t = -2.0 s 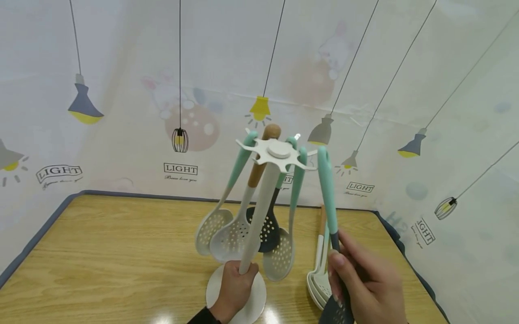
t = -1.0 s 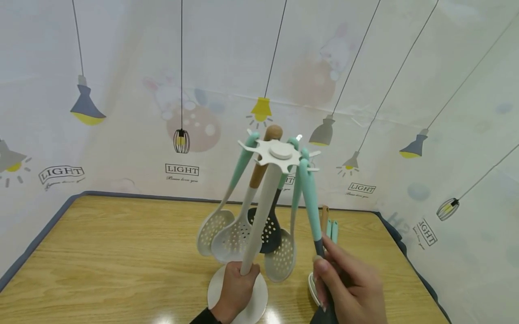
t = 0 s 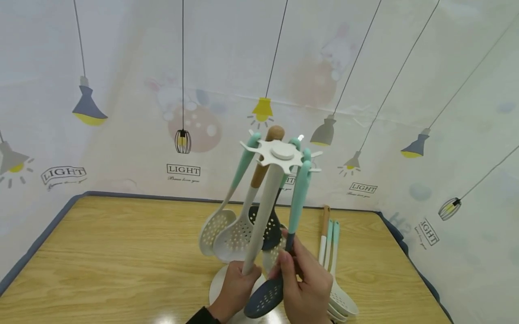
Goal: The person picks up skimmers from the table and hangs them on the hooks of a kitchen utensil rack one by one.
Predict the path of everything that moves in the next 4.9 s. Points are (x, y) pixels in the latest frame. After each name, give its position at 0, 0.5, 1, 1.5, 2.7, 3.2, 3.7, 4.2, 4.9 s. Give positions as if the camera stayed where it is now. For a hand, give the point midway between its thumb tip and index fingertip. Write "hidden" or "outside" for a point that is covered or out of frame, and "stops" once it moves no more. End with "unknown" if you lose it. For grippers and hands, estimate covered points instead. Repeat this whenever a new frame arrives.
dark skimmer with teal handle: (290, 239) (289, 240) (288, 238) (287, 229) stops
white skimmer with teal handle: (334, 262) (334, 262) (334, 262) (334, 262) (334, 262) (309, 255) (314, 255) (324, 252) (345, 230)
left hand: (256, 272) (263, 272) (257, 274) (254, 275) (249, 283) (253, 281) (260, 279) (259, 278) (259, 274)
right hand: (281, 236) (276, 238) (289, 242) (322, 245) (333, 250) (328, 250) (327, 250) (335, 245) (360, 218)

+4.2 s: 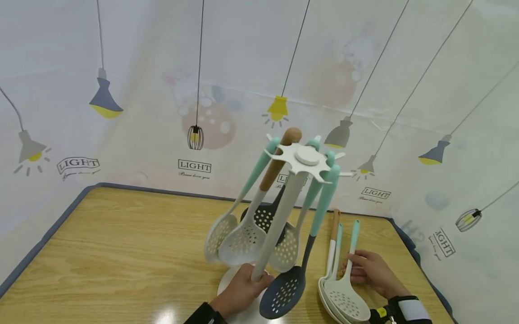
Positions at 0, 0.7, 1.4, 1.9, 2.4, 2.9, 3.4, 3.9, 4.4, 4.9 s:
white skimmer with teal handle: (349, 265) (383, 245) (396, 255) (383, 272) (360, 276) (347, 272) (341, 272) (335, 270) (322, 265) (311, 261)
right hand: (345, 250) (373, 224) (382, 238) (368, 258) (347, 261) (336, 260) (333, 257) (326, 255) (316, 254) (302, 251)

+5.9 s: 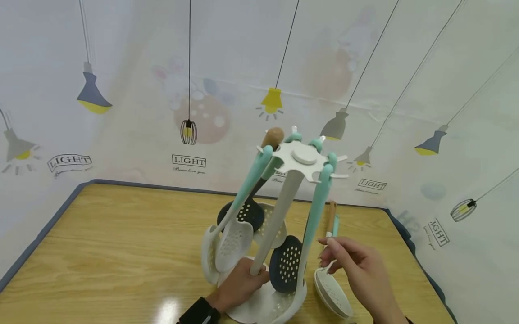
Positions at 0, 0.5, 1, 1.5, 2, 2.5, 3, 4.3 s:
white skimmer with teal handle: (330, 260) (330, 260) (330, 260) (330, 260) (324, 255) (330, 257) (337, 256) (375, 260)
left hand: (264, 274) (264, 281) (271, 287) (269, 289) (268, 284) (270, 280) (267, 278) (265, 268)
right hand: (322, 237) (327, 232) (334, 238) (329, 244) (327, 244) (328, 243) (334, 240) (363, 224)

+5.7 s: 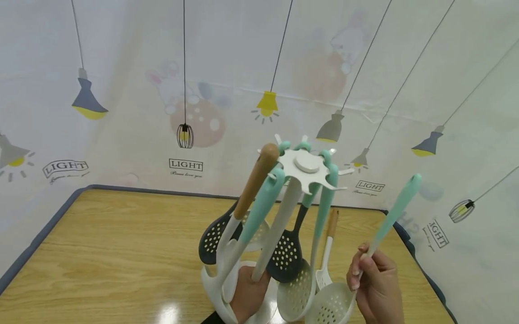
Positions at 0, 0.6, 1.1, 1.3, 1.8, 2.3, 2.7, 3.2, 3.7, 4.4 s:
white skimmer with teal handle: (366, 260) (350, 278) (340, 276) (336, 275) (330, 273) (316, 268) (302, 265) (302, 263) (306, 263) (306, 263)
left hand: (264, 274) (264, 273) (265, 271) (264, 272) (264, 272) (264, 273) (266, 275) (268, 280) (267, 284) (268, 291)
right hand: (357, 247) (337, 263) (326, 263) (323, 262) (317, 262) (303, 260) (288, 260) (303, 256) (330, 240) (324, 261)

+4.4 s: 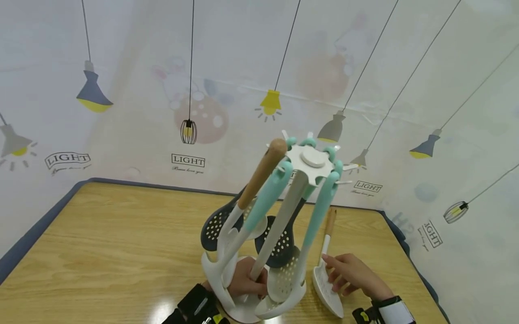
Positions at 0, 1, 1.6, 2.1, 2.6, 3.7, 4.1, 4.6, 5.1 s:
white skimmer with wooden handle: (324, 251) (324, 252) (325, 250) (326, 250) (326, 249) (350, 253) (367, 269) outside outside
left hand: (267, 286) (268, 280) (266, 275) (265, 273) (269, 275) stops
right hand: (322, 258) (320, 248) (322, 247) (323, 241) (322, 237) (333, 240) (352, 246) (346, 288) (307, 290)

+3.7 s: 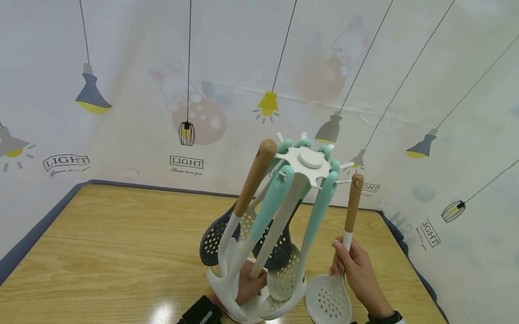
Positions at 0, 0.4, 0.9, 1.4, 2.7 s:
white skimmer with wooden handle: (345, 251) (359, 265) (352, 305) (310, 306) hidden
right hand: (331, 240) (349, 245) (342, 287) (304, 288) unknown

